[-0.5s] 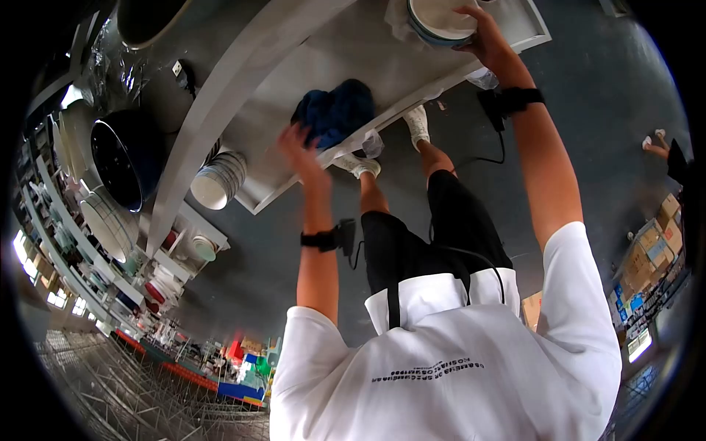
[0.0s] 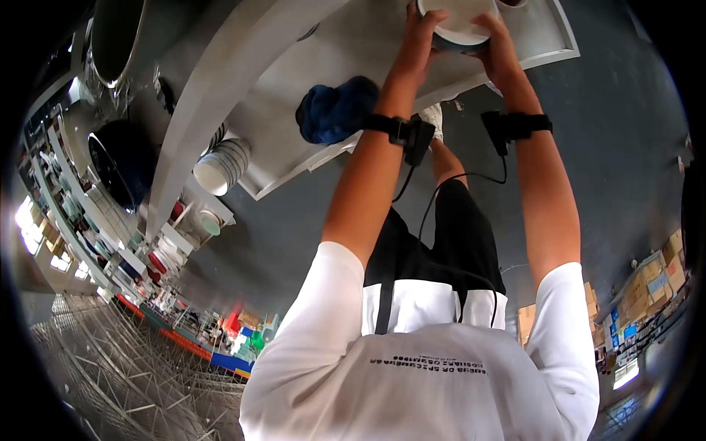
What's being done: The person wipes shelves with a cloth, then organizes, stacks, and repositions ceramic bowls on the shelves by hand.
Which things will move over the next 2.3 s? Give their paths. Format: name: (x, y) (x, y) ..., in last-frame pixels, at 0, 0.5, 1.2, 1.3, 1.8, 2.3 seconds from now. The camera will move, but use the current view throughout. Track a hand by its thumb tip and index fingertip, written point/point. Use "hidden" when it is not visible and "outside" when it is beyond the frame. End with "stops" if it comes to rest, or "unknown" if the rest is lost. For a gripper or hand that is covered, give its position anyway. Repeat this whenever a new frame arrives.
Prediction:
stack of white bowls with blue rims: (457, 22) (302, 111) (254, 165) stops
dark blue cloth: (336, 110) (336, 110) (336, 110) (336, 110) (345, 98) (375, 85)
left hand: (444, 12)/outside (282, 144)/(284, 116) (249, 178)/(253, 161) (248, 177)/(252, 162) (257, 195)/(250, 186) (366, 139)/(351, 109)
right hand: (483, 16)/(475, 5) (311, 120)/(316, 74) (265, 166)/(269, 134) (261, 167)/(267, 136) (315, 133)/(302, 118) (356, 86)/(356, 64)

